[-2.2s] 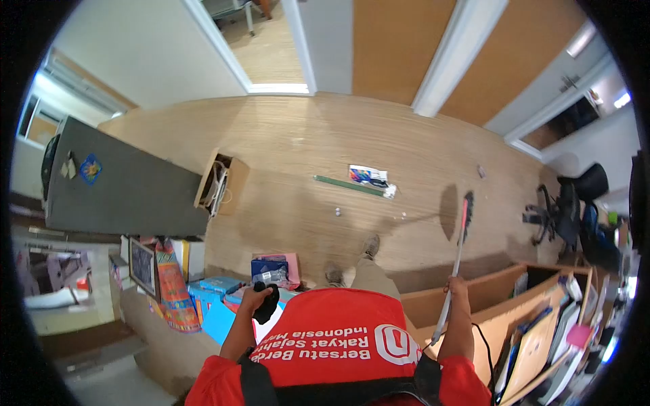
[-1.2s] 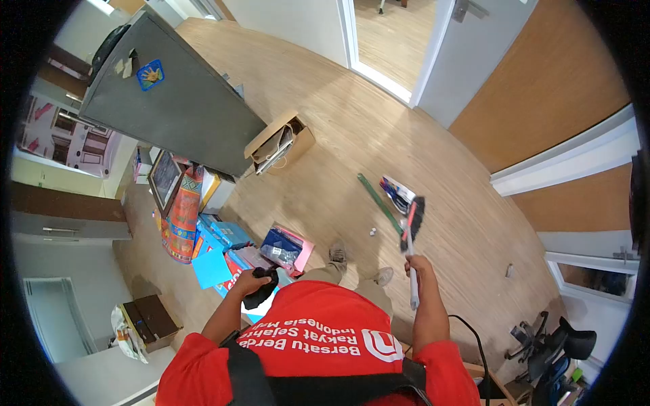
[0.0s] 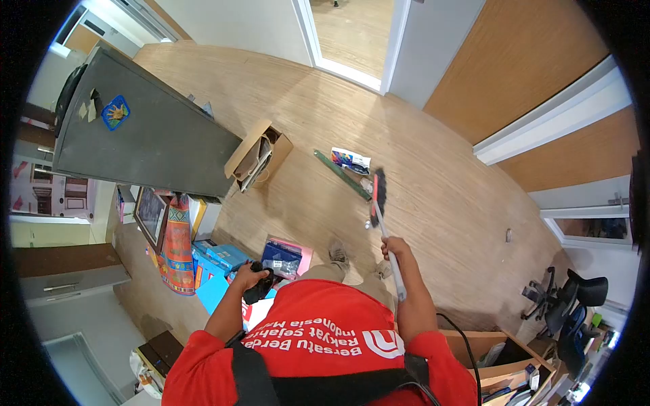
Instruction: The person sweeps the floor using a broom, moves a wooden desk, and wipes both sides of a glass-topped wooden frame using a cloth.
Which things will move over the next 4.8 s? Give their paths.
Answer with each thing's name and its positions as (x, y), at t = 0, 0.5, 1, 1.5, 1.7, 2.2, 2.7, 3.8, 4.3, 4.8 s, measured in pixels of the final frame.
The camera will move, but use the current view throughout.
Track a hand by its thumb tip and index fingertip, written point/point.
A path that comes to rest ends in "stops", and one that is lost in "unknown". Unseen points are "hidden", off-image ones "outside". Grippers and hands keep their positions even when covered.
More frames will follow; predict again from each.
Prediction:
broom with red head and grey handle: (383, 225) (404, 250) (387, 248) (426, 319) (406, 300) (450, 277) (513, 309) (537, 298) (543, 262) (490, 214)
black cloth: (258, 285) (263, 291) (259, 275) (270, 255) (266, 261) (320, 236) (382, 243) (495, 230) (470, 290) (409, 299)
left hand: (268, 274)/(261, 272) (272, 281)/(267, 280) (269, 267)/(262, 263) (283, 247)/(276, 247) (277, 254)/(269, 252) (333, 232)/(325, 228) (390, 256)/(377, 249) (502, 224)/(493, 223) (477, 279)/(466, 282) (415, 283)/(404, 286)
right hand: (383, 239)/(382, 245) (404, 284)/(407, 283) (391, 272)/(389, 272) (406, 327)/(404, 330) (398, 308)/(396, 311) (441, 309)/(439, 307) (505, 309)/(502, 309) (533, 302)/(530, 305) (538, 274)/(538, 279) (496, 235)/(496, 237)

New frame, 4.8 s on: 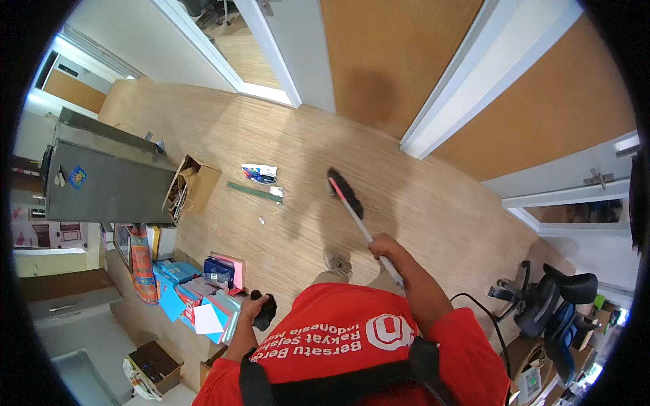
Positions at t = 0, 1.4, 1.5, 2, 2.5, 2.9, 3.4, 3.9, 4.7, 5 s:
broom with red head and grey handle: (361, 225) (301, 222) (307, 224) (373, 193) (284, 183) (261, 177) (292, 159) (294, 123) (253, 134) (248, 171)
black cloth: (264, 311) (268, 325) (265, 325) (278, 336) (267, 315) (270, 316) (276, 319) (276, 326) (311, 291) (346, 286)
white and blue wrapper: (259, 174) (259, 174) (259, 174) (259, 174) (259, 174) (237, 176) (235, 181) stops
left hand: (267, 297)/(263, 299) (268, 314)/(266, 318) (264, 314)/(263, 317) (276, 323)/(275, 327) (262, 304)/(262, 310) (265, 305)/(266, 311) (267, 309)/(269, 316) (262, 313)/(266, 320) (298, 288)/(308, 293) (332, 285)/(341, 289)
right hand: (370, 249)/(375, 252) (323, 242)/(324, 244) (338, 249)/(339, 251) (371, 214)/(372, 216) (293, 198)/(295, 201) (289, 182)/(294, 184) (310, 172)/(313, 172) (311, 132)/(313, 132) (269, 129)/(273, 128) (255, 164)/(259, 163)

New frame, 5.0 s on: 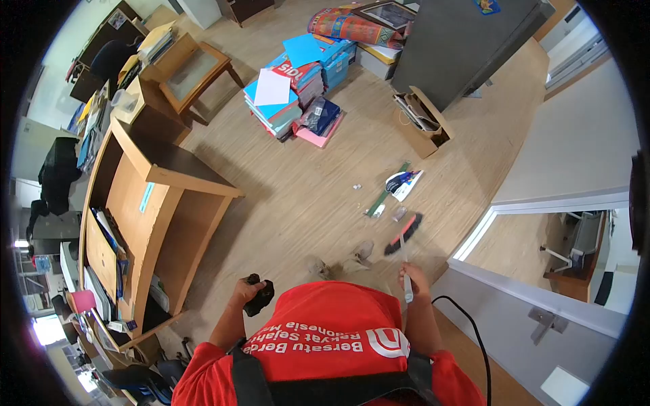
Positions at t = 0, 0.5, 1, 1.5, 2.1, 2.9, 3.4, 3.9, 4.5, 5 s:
broom with red head and grey handle: (404, 250) (392, 244) (419, 215) (387, 215) (367, 190) (298, 149) (303, 107) (258, 79) (269, 135) (293, 116)
black cloth: (259, 295) (238, 305) (247, 318) (255, 316) (279, 326) (268, 309) (276, 325) (263, 275) (359, 322) (365, 330)
long green strip: (385, 193) (372, 189) (370, 184) (370, 184) (370, 184) (370, 184) (370, 184) hidden hidden hidden
white and blue wrapper: (403, 184) (397, 162) (350, 133) stops
small clear plastic cup: (398, 213) (368, 187) (342, 157) stops
left hand: (263, 284)/(258, 287) (234, 294)/(232, 299) (246, 307)/(243, 311) (252, 304)/(249, 308) (273, 315)/(272, 321) (254, 300)/(257, 304) (262, 314)/(266, 319) (244, 265)/(249, 274) (335, 324)/(347, 325) (347, 335)/(356, 336)
right hand: (406, 262)/(405, 266) (404, 270)/(403, 274) (413, 231)/(414, 236) (405, 237)/(404, 239) (397, 165)/(384, 169) (318, 99)/(324, 104) (307, 53)/(310, 55) (238, 40)/(243, 41) (221, 94)/(228, 87) (264, 96)/(263, 87)

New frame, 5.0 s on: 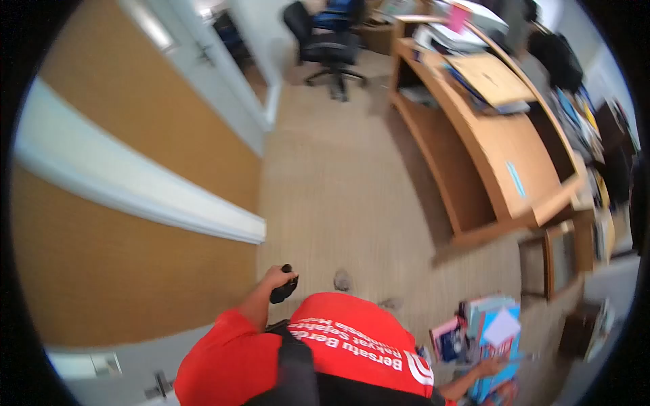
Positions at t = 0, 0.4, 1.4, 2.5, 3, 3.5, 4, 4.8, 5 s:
broom with red head and grey handle: (477, 366) (457, 386) (469, 357) hidden hidden hidden hidden hidden hidden
black cloth: (284, 286) (318, 286) (335, 284) (437, 197) (522, 174) (530, 184) stops
left hand: (294, 276)/(286, 278) (334, 278)/(327, 277) (352, 269)/(339, 272) (450, 181)/(451, 186) (541, 152)/(536, 151) (496, 180)/(484, 188) (480, 198)/(487, 200) unknown
right hand: (505, 354)/(510, 355) (497, 386)/(493, 393) (468, 324)/(461, 325) (546, 274)/(538, 274) (575, 227)/(566, 227) (589, 190)/(586, 195) (582, 182)/(578, 180) (585, 186)/(580, 185) (588, 185)/(581, 182)

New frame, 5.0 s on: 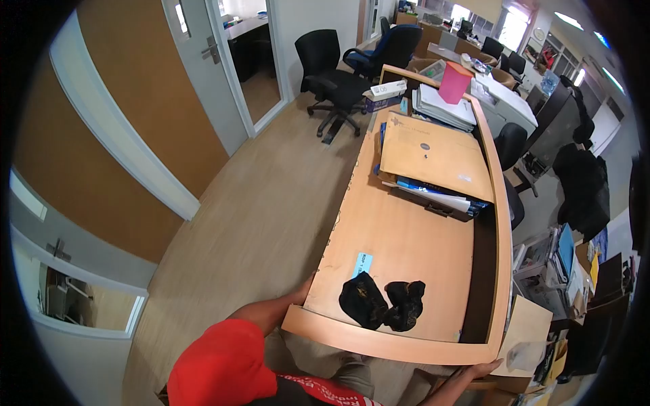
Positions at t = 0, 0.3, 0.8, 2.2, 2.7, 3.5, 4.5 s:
thin whiteboard panel: hidden (512, 260) (512, 260) (516, 262) (515, 256) (507, 248) (512, 260)
right hand: (503, 360)/(499, 350) (488, 369)/(485, 354) (485, 367)/(478, 353) (521, 327)/(521, 329) (492, 348)/(492, 350) (483, 349)/(481, 350) (493, 356)/(496, 355)

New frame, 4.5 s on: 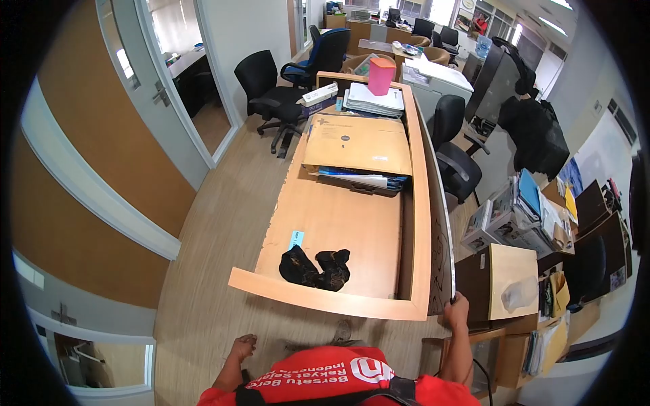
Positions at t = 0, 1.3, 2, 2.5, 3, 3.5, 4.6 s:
wooden desk: (345, 203) (345, 203) (345, 203) (345, 203) (345, 203) (345, 203) (355, 157)
thin whiteboard panel: (438, 208) (424, 205) hidden hidden hidden hidden (382, 77)
left hand: (256, 339)/(254, 337) (189, 324)/(190, 324) (159, 259)/(161, 263) (165, 201)/(166, 206) (211, 120)/(210, 129) (270, 93)/(270, 107) (330, 77)/(336, 74)
right hand: (449, 303)/(452, 301) (424, 294)/(435, 300) (251, 304)/(257, 311) (242, 193)/(248, 197) (246, 185)/(245, 194) (277, 180)/(280, 182) unknown

